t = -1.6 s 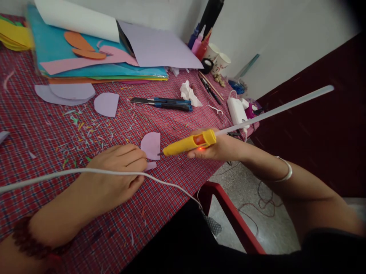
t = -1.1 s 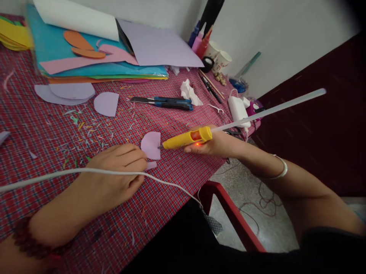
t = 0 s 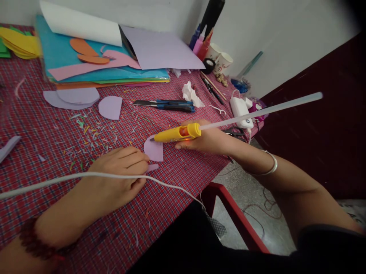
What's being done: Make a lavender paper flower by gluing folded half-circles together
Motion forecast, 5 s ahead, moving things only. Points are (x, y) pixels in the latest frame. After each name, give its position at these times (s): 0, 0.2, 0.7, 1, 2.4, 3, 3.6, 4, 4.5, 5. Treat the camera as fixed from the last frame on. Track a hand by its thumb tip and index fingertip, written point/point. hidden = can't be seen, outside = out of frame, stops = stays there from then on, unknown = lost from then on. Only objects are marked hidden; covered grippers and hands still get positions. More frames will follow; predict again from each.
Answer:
yellow hot glue gun: (181, 133) (181, 138) (185, 146) (184, 143) (177, 100) (179, 94) (178, 97) stops
folded lavender paper half-circle: (152, 167) (152, 167) (152, 167) (152, 167) (122, 154) (150, 144) stops
left hand: (144, 171)/(149, 171) (144, 172)/(148, 172) (144, 172)/(151, 170) (144, 170)/(150, 171) (120, 157)/(121, 139) (153, 143)/(138, 124) (149, 143)/(138, 128) (150, 143)/(139, 129) (150, 143)/(139, 131) (152, 143)/(142, 131)
right hand: (174, 147)/(173, 139) (175, 151)/(176, 143) (179, 158)/(182, 151) (179, 154)/(180, 149) (166, 113)/(172, 115) (171, 107)/(174, 109) (169, 109)/(176, 113) stops

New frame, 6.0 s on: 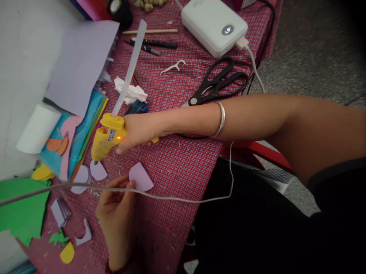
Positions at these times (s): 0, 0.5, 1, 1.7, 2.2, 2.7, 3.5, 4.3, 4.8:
yellow hot glue gun: (109, 135) (110, 136) (110, 136) (109, 136) (113, 138) (111, 137) (117, 127) stops
layered lavender paper half-circle stack: (142, 177) (142, 177) (141, 176) (140, 176) (144, 176) (152, 183) (137, 177) (150, 181) (147, 187)
left hand: (134, 181)/(127, 177) (134, 180)/(128, 176) (157, 185)/(154, 175) (146, 182)/(127, 168) (145, 177)/(134, 177) (152, 188)/(140, 189) (147, 178)/(119, 167) (158, 183)/(141, 171) unknown

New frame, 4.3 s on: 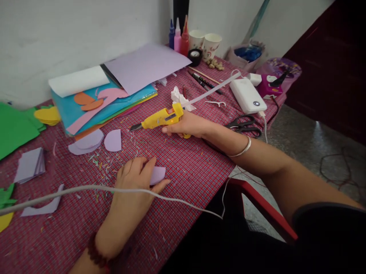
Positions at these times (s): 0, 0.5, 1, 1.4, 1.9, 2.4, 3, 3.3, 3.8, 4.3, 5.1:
yellow hot glue gun: (165, 117) (164, 117) (162, 115) (166, 125) (169, 132) (174, 133) stops
layered lavender paper half-circle stack: (156, 175) (152, 178) (148, 181) (156, 181) (94, 207) (76, 236) (84, 228) (89, 227) (95, 220) (110, 219) (109, 210)
right hand: (161, 131)/(163, 129) (162, 129)/(166, 128) (162, 129)/(163, 125) (170, 128)/(170, 123) (169, 137)/(163, 124) outside/(36, 260) (70, 268)/(59, 223) (77, 244)/(78, 220) (100, 212)/(103, 215) (105, 211)/(108, 214) (109, 198)/(109, 200)

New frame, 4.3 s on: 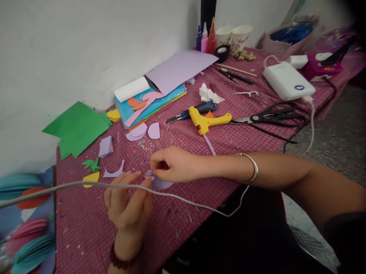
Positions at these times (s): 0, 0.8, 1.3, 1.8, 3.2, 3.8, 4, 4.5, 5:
left hand: (147, 180)/(151, 180) (152, 186)/(156, 191) (148, 175)/(148, 177) (149, 176)/(148, 177) (154, 181)/(156, 183) (149, 182)/(160, 181) (159, 183)/(168, 182) (162, 182)/(169, 185) (151, 179)/(157, 188)
right hand: (156, 173)/(158, 175) (157, 166)/(158, 167) (156, 171)/(159, 173) (157, 170)/(158, 175) (150, 178)/(155, 176) (150, 159)/(158, 162) (152, 165)/(157, 165) (148, 178)/(158, 175) (148, 174)/(162, 176)

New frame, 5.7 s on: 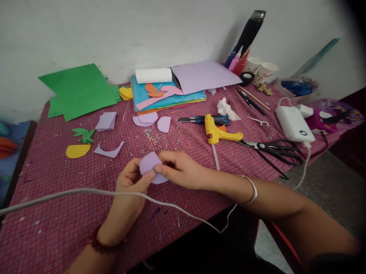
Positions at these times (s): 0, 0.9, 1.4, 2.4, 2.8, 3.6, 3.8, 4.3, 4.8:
layered lavender paper half-circle stack: (153, 167) (147, 162) (154, 163) (155, 162) (158, 164) (142, 164) (143, 164) (141, 168) (144, 172)
left hand: (156, 170)/(150, 166) (144, 158)/(140, 155) (123, 151)/(123, 146) (111, 123)/(109, 125) (157, 169)/(154, 155) (153, 165)/(148, 162) (154, 165)/(147, 162) (154, 170)/(148, 166) (153, 174)/(146, 168)
right hand: (153, 169)/(164, 172) (157, 169)/(167, 175) (158, 163)/(166, 170) (163, 151)/(163, 156) (166, 149)/(165, 154) (154, 171)/(156, 167) (153, 170)/(155, 167) (153, 175)/(154, 170) (154, 170)/(157, 171)

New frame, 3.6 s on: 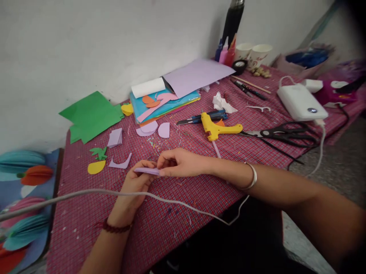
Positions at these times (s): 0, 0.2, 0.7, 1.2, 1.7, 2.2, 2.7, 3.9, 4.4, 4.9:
layered lavender paper half-circle stack: (147, 171) (148, 171) (147, 175) (150, 178) (149, 175) (151, 168) (159, 171) stops
folded lavender paper half-circle: hidden hidden hidden hidden hidden hidden hidden (117, 133) (115, 135) (139, 158)
left hand: (158, 171)/(153, 169) (158, 170)/(153, 169) (158, 175)/(153, 172) (158, 179)/(151, 174) (157, 177)/(153, 174) (155, 172)/(152, 170) (129, 152)/(128, 149) (120, 135)/(116, 140) (116, 138)/(115, 140) (141, 175)/(143, 169)
right hand: (158, 176)/(160, 172) (158, 175)/(160, 172) (158, 179)/(159, 175) (158, 175)/(161, 176) (158, 184)/(159, 177) (161, 174)/(162, 173) (163, 159)/(170, 162) unknown

